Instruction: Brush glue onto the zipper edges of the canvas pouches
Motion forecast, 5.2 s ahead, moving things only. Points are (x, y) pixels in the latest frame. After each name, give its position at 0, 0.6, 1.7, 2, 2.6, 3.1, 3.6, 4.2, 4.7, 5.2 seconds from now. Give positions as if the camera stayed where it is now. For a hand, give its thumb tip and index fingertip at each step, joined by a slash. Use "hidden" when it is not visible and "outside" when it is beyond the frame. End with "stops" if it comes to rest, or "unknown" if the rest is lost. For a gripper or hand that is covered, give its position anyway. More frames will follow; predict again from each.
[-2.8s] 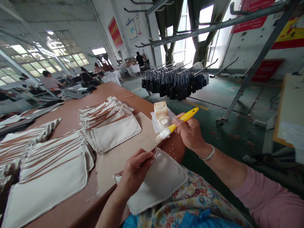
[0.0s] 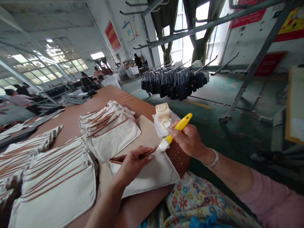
yellow-handled glue brush: (174, 132) (185, 127) (185, 115) (170, 117) (172, 127) (164, 144) (177, 136) (169, 147) (178, 147) (173, 147)
white canvas pouch with brown zipper: (148, 172) (163, 185) (119, 174) (126, 180) (137, 181) (147, 189) (153, 192) (153, 191) outside (65, 201)
left hand: (155, 157)/(156, 153) (162, 166)/(164, 168) (98, 142)/(111, 160) (124, 158)/(123, 160) (137, 152)/(137, 156) (150, 163)/(151, 161) (155, 173)/(156, 171) (153, 180)/(153, 179) outside (98, 143)/(98, 142)
right hand: (170, 127)/(171, 132) (180, 123)/(179, 128) (185, 109)/(184, 113) (167, 119)/(167, 120) (171, 129)/(170, 129) (162, 138)/(164, 141) (172, 134)/(172, 137) (166, 140)/(168, 146) (176, 138)/(178, 143) (170, 139)/(175, 144)

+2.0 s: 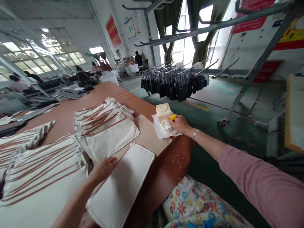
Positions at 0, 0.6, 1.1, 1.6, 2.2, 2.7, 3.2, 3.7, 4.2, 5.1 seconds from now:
yellow-handled glue brush: (172, 118) (174, 129) (168, 148) (182, 141) (174, 154) (182, 152) (176, 152) (181, 145) (190, 153) (206, 146)
white canvas pouch with brown zipper: (122, 184) (133, 185) (144, 197) (151, 202) (151, 200) outside (46, 214) stops
white canvas pouch with brown zipper: (113, 137) (113, 137) (113, 137) (113, 137) (113, 137) (113, 137) (113, 137) (112, 129) (86, 146) (132, 141)
left hand: (120, 160)/(120, 163) (135, 154)/(135, 158) (150, 168)/(151, 166) (156, 180)/(157, 179) (154, 189)/(154, 188) outside (93, 144)/(92, 142) (123, 124)/(121, 124) (105, 134)/(103, 136) (144, 135)/(144, 131)
right hand: (168, 120)/(168, 122) (173, 132)/(171, 132) (166, 142)/(167, 145) (178, 138)/(177, 142) (171, 146)/(173, 151) (180, 143)/(183, 148) (173, 143)/(178, 149) (180, 138)/(181, 141) (189, 144)/(192, 150) (206, 136)/(206, 140)

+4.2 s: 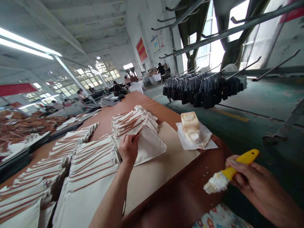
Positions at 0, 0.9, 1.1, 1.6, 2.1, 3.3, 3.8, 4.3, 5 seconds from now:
yellow-handled glue brush: (231, 172) (255, 167) (243, 163) (224, 153) (227, 157) (249, 154) (225, 165) (224, 168) (216, 164)
white canvas pouch with brown zipper: (144, 148) (156, 151) (156, 151) (167, 183) (187, 224) (210, 222) (157, 200) (163, 201) (164, 206)
left hand: (138, 136)/(136, 138) (169, 141)/(168, 137) (169, 144)/(167, 142) (178, 161)/(176, 162) (191, 188)/(191, 182) (168, 148)/(173, 168) (151, 168)/(149, 170) (160, 164)/(160, 166) (165, 167)/(164, 168)
right hand: (230, 161)/(233, 169) (255, 155)/(254, 160) (244, 153)/(243, 158) (226, 146)/(224, 150) (219, 150)/(217, 157) (250, 141)/(256, 153) (224, 155)/(229, 160) (224, 158)/(232, 165) (215, 154)/(217, 160)

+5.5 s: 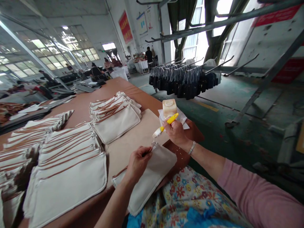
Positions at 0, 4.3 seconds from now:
white canvas pouch with brown zipper: (147, 175) (63, 155)
row of overlapping canvas pouches: (70, 153) (65, 140)
left hand: (153, 153)/(155, 150) (78, 157)/(72, 149)

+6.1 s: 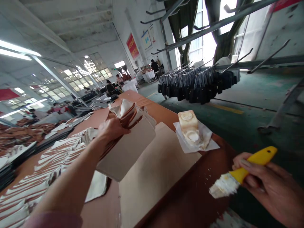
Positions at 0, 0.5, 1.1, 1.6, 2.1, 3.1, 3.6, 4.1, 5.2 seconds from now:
yellow-handled glue brush: (241, 173) outside (292, 205) (277, 193) (215, 161) (209, 169) (226, 155) (241, 135) (217, 139)
bunch of canvas pouches: (127, 141) (157, 179) (154, 169) stops
white canvas pouch with brown zipper: (128, 149) (159, 189) (159, 189) (163, 201) (165, 205) (175, 214) (175, 218) (154, 216) (168, 216)
left hand: (130, 131)/(120, 127) (158, 165)/(150, 147) (168, 160)/(166, 153) (168, 170)/(167, 172) (177, 172)/(176, 168) (188, 196)/(187, 196) (183, 194)/(178, 197) (125, 157)/(137, 170) (179, 183)/(178, 178)
right hand: (250, 163)/(248, 166) outside (289, 186)/(286, 193) (275, 177)/(275, 184) (214, 154)/(214, 156) (202, 161)/(205, 167) (222, 147)/(229, 153) (241, 130)/(240, 134) (212, 139)/(210, 139)

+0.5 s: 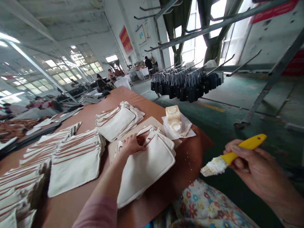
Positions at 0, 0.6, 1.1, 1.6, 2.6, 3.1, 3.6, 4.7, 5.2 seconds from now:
yellow-handled glue brush: (231, 156) (218, 156) (213, 152) (182, 137) (176, 142) (188, 132) (201, 120) (188, 125) (179, 134)
bunch of canvas pouches: (143, 160) (141, 153) stops
white canvas pouch with brown zipper: (145, 169) (145, 169) (148, 177) (149, 178) (156, 182) (154, 181) (139, 182) (150, 182) (155, 185)
left hand: (145, 148)/(139, 135) (152, 145)/(151, 140) (152, 152)/(152, 153) (158, 151)/(159, 150) (163, 164)/(163, 165) (157, 158)/(155, 163) (116, 138)/(126, 150) (157, 156)/(158, 154) (159, 160)/(160, 159)
right hand: (232, 145)/(230, 148) (217, 146)/(218, 151) (213, 143)/(213, 147) (181, 133)/(182, 135) (172, 136)/(175, 142) (185, 127)/(190, 131) (200, 116)/(200, 119) (185, 125)/(184, 126) (174, 132)/(174, 135)

